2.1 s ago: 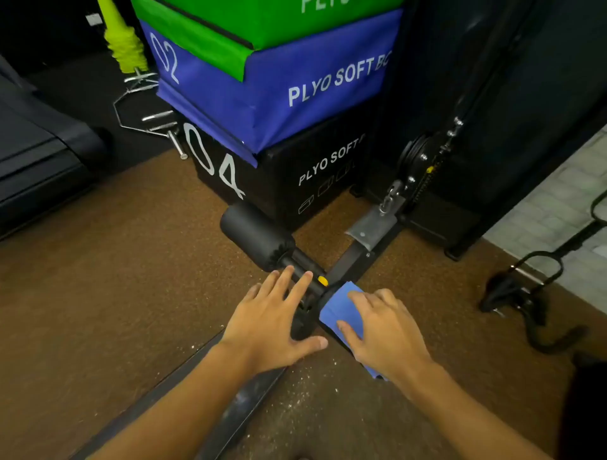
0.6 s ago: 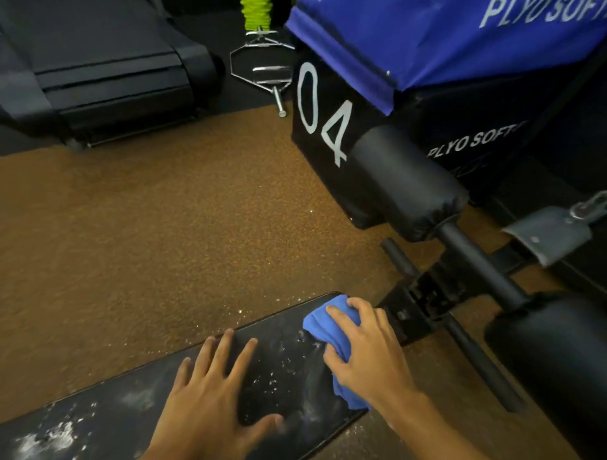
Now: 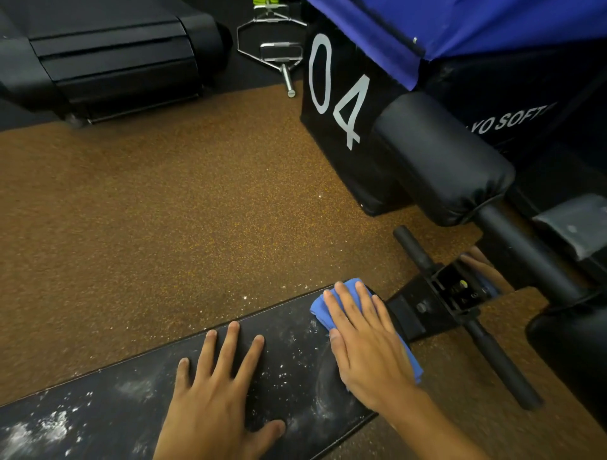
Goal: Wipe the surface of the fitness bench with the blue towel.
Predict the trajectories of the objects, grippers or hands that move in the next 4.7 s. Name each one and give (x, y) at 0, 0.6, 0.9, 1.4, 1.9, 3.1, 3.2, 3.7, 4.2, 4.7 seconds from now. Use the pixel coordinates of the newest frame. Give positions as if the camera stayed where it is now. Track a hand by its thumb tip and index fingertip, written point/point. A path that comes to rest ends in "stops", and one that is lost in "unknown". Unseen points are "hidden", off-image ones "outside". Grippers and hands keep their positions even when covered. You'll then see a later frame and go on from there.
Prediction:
blue towel: (358, 324) (356, 317) (355, 314) (348, 315) (341, 342) (322, 331) (336, 353) (349, 344) (342, 329) (339, 323)
left hand: (285, 441)/(254, 358) (286, 429)/(257, 345) (286, 429)/(258, 345) (285, 421)/(258, 331) (286, 426)/(258, 335) (288, 428)/(258, 334) (286, 431)/(257, 337) (263, 450)/(229, 350) stops
right hand: (337, 329)/(333, 294) (335, 316)/(334, 282) (339, 310)/(336, 277) (327, 324)/(325, 286) (325, 357)/(316, 314) (312, 346)/(303, 303) (337, 367)/(319, 325) (348, 353)/(330, 311) (337, 335)/(325, 295) (330, 326)/(323, 285)

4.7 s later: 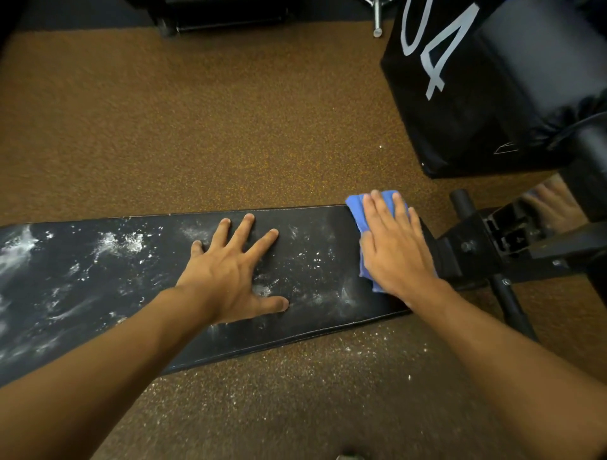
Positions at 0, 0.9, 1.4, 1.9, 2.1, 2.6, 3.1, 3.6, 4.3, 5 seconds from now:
blue towel: (379, 235) (373, 236) (383, 229) (349, 225) (378, 237) (337, 224) (342, 238) (377, 226) (377, 258) (344, 268)
left hand: (290, 303)/(275, 226) (290, 302)/(275, 225) (290, 303)/(275, 226) (289, 302)/(275, 226) (290, 302)/(275, 226) (290, 301)/(275, 224) (290, 302)/(275, 225) (290, 301)/(275, 225) (290, 303)/(274, 227) (252, 321)/(238, 236)
right hand: (371, 233)/(372, 199) (362, 233)/(365, 199) (373, 224)/(379, 193) (337, 223)/(339, 196) (374, 241)/(368, 210) (331, 219)/(329, 192) (339, 247)/(331, 216) (370, 223)/(372, 195) (373, 269)/(367, 232) (336, 278)/(338, 239)

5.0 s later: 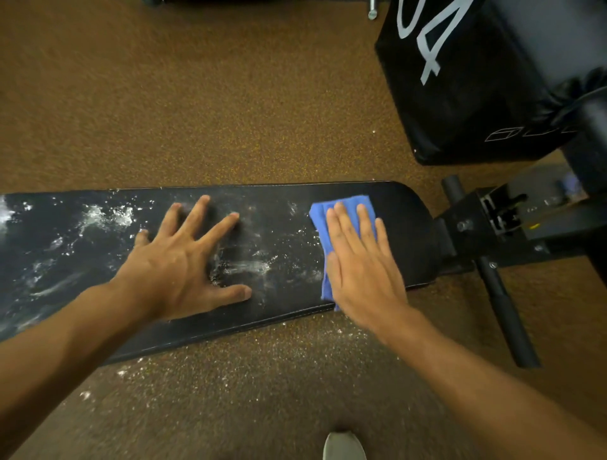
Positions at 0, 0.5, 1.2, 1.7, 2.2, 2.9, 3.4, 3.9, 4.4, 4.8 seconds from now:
blue towel: (343, 245) (351, 251) (330, 263) (346, 259) (336, 235) (316, 256) (311, 243) (289, 278) (310, 278) (307, 270)
right hand: (336, 254)/(338, 215) (351, 261)/(347, 222) (323, 275)/(323, 232) (341, 270)/(340, 228) (326, 233)/(337, 196) (311, 265)/(310, 224) (298, 246)/(306, 206) (284, 295)/(278, 250) (310, 291)/(298, 251) (306, 283)/(296, 242)

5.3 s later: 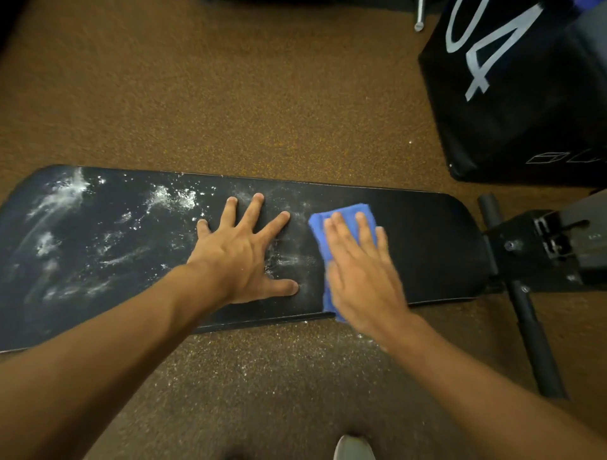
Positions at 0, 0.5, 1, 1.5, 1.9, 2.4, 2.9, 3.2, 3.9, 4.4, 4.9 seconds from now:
blue towel: (343, 253) (320, 269) (334, 263) (363, 230) (341, 228) (330, 204) (291, 211) (307, 201) (317, 209) (319, 202) (271, 209)
left hand: (302, 287)/(287, 209) (302, 287)/(286, 208) (301, 283)/(286, 204) (260, 280)/(248, 199) (260, 281)/(246, 200) (259, 282)/(246, 202) (260, 281)/(246, 201) (259, 281)/(245, 201) (258, 279)/(244, 199) (149, 279)/(135, 193) (145, 279)/(134, 202)
right hand: (336, 261)/(334, 223) (314, 288)/(308, 245) (333, 281)/(320, 241) (359, 238)/(357, 201) (337, 236)/(331, 201) (318, 198)/(325, 170) (286, 217)/(284, 183) (295, 196)/(299, 167) (310, 210)/(309, 178) (308, 200)/(316, 172) (268, 217)/(265, 184)

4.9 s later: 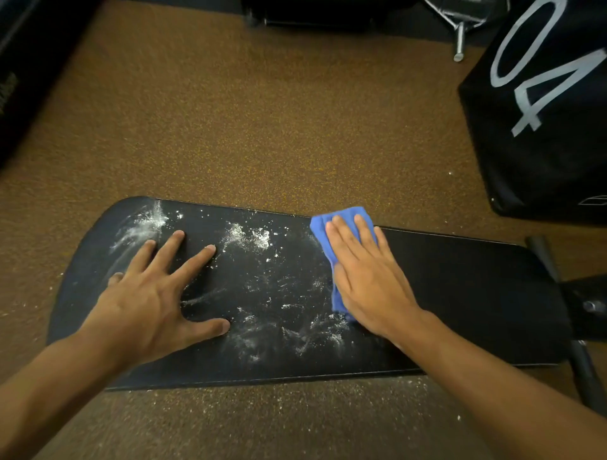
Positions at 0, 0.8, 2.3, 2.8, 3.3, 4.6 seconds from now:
blue towel: (345, 254) (327, 260) (332, 246) (309, 236) (285, 249) (310, 263)
right hand: (344, 264)/(337, 227) (324, 273)/(319, 235) (325, 248)/(328, 214) (299, 235)/(305, 202) (281, 263)/(279, 226) (310, 278)/(302, 241)

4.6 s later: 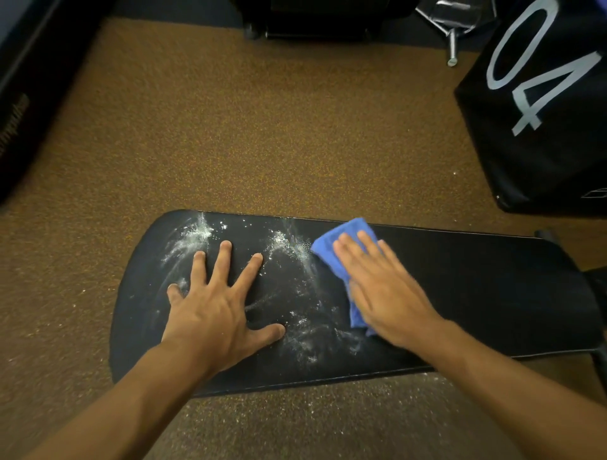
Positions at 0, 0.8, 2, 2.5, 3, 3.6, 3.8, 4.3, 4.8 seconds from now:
blue towel: (353, 266) (347, 304) (392, 318) (406, 300) (349, 303) (351, 313) (299, 306) (304, 355) (318, 317)
left hand: (287, 327)/(258, 250) (287, 330)/(258, 250) (286, 330)/(259, 251) (286, 330)/(259, 252) (286, 329)/(259, 251) (276, 346)/(255, 251) (260, 367)/(245, 264) stops
right hand: (356, 280)/(342, 245) (351, 326)/(335, 285) (391, 336)/(380, 292) (403, 306)/(405, 266) (339, 317)/(342, 271) (351, 329)/(338, 288) (294, 330)/(287, 283) (315, 390)/(290, 345) (320, 335)/(306, 293)

